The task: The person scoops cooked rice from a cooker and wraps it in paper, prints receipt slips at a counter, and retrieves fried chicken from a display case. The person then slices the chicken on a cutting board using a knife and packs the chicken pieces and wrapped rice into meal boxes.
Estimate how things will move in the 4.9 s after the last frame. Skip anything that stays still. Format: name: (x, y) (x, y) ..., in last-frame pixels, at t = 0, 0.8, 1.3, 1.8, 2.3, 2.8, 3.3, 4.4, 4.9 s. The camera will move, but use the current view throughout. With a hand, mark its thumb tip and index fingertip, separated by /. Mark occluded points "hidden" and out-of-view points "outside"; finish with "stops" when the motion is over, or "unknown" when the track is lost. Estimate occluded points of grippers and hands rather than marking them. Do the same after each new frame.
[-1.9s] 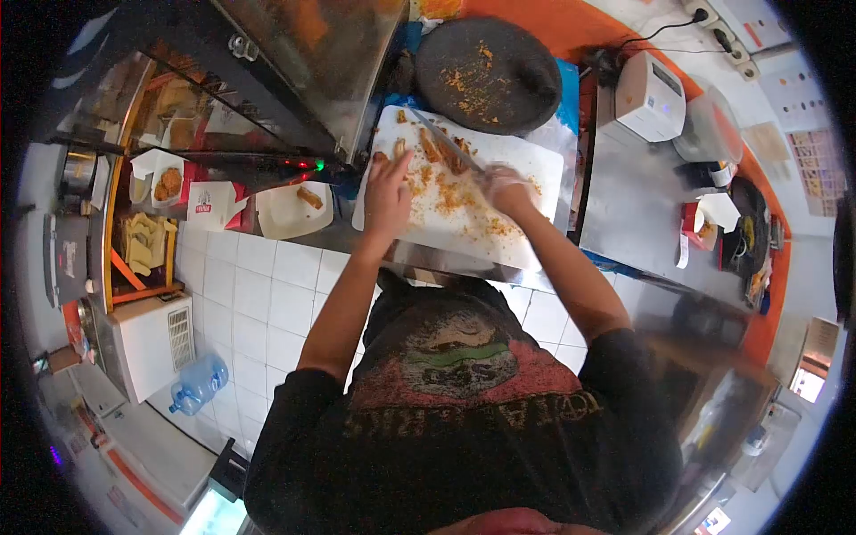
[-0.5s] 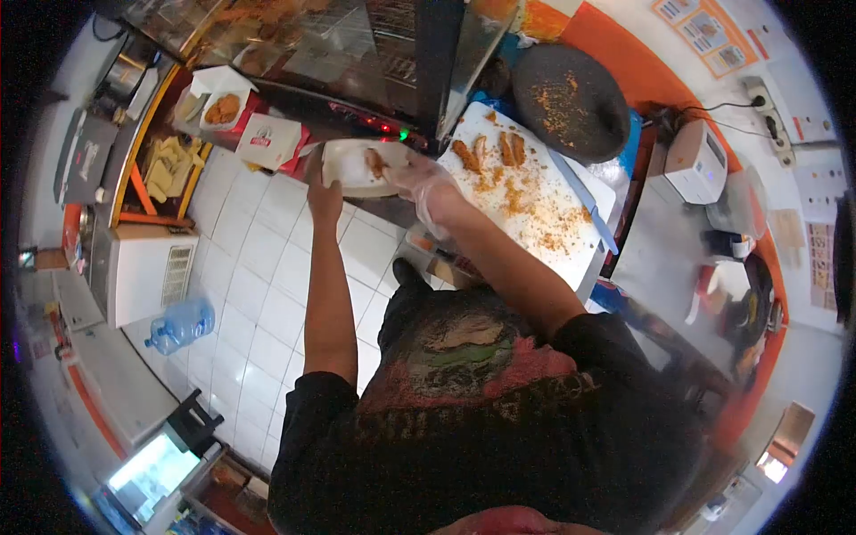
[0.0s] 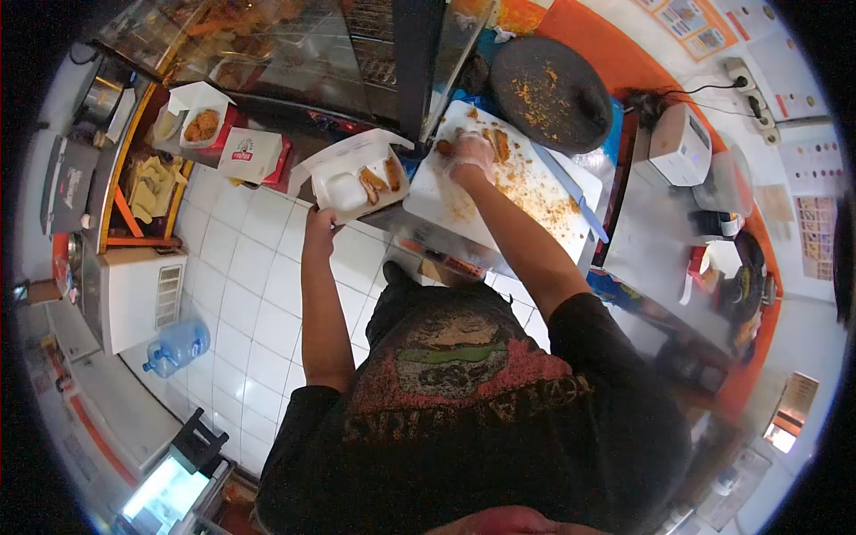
orange and blue meal box: (357, 181) (372, 193) (372, 194) (371, 195) (371, 195) (368, 192) (370, 192) (370, 191) (376, 197)
fried chicken slices: (452, 144) (390, 176) (389, 175) (391, 175) (394, 175) hidden hidden hidden hidden
fried chicken slices: (498, 143) (498, 143) (493, 144) (490, 147) (472, 159) (392, 171) (392, 176) stops
left hand: (335, 212)/(333, 201) (363, 234)/(343, 220) (365, 234)/(346, 220) (364, 235)/(345, 222) (366, 235)/(344, 220) (366, 233)/(345, 220) (366, 233)/(345, 221) (366, 234)/(344, 220) (357, 235)/(347, 214)
right hand: (463, 153)/(464, 137) (445, 144)/(441, 143) (502, 154)/(501, 133) (498, 160)/(498, 142) (486, 156)/(490, 149) (434, 164)/(427, 163) (486, 146)/(487, 134) (482, 78)/(483, 80) (474, 178)/(470, 170)

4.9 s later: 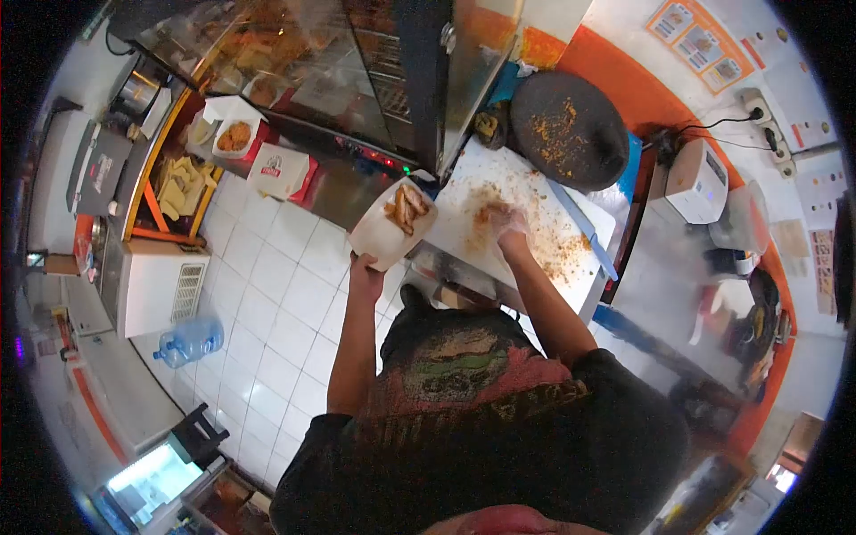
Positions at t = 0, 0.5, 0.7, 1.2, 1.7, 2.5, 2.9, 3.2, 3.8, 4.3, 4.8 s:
orange and blue meal box: (393, 223) (443, 262) (468, 261) (604, 292) (695, 289) stops
fried chicken slices: (407, 207) (466, 257) (492, 263) (612, 295) (696, 295) stops
sliding glass display case door: (314, 74) (314, 74) (314, 74) (314, 74) (314, 74) (314, 74) (315, 56) (340, 47) (369, 37) (393, 41) (393, 41)
left hand: (373, 258)/(366, 237) (407, 270)/(406, 248) (437, 258)/(442, 242) (607, 295)/(606, 280) (660, 353)/(673, 335) (514, 287)/(514, 266) (375, 96)/(334, 99) (381, 99)/(342, 101) (426, 144)/(372, 124) (504, 211)/(505, 190) (513, 152)/(506, 131)
right hand: (490, 211)/(487, 203) (482, 255)/(482, 237) (512, 270)/(515, 256) (667, 365)/(660, 352) (679, 397)/(664, 373) (613, 314)/(607, 275) (510, 167)/(509, 146) (516, 185)/(514, 185) (510, 179)/(509, 177) (527, 224)/(521, 210) (550, 271)/(548, 254)

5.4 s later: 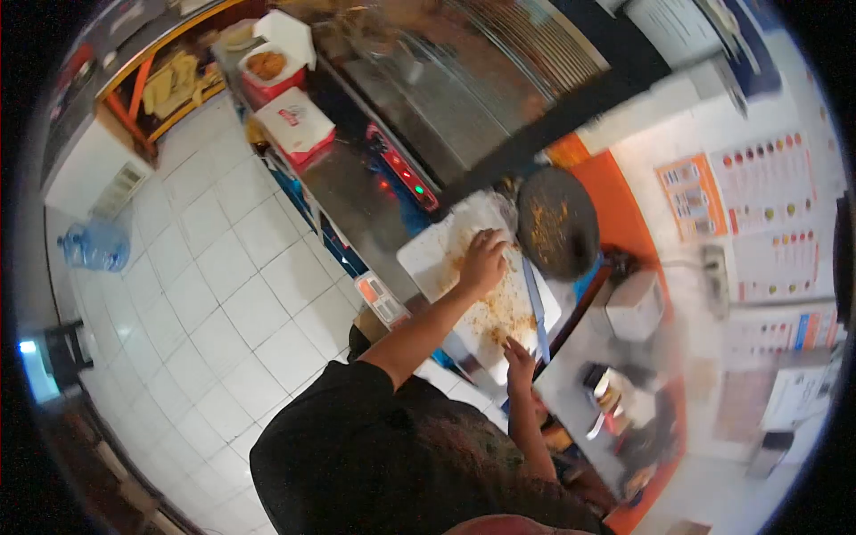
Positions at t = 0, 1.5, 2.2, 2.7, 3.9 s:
left hand: (502, 257)/(505, 244) (629, 432)/(628, 429) (688, 383)/(689, 377) unknown
right hand: (508, 352)/(510, 339) (576, 498)/(574, 495) (614, 479)/(614, 475) unknown

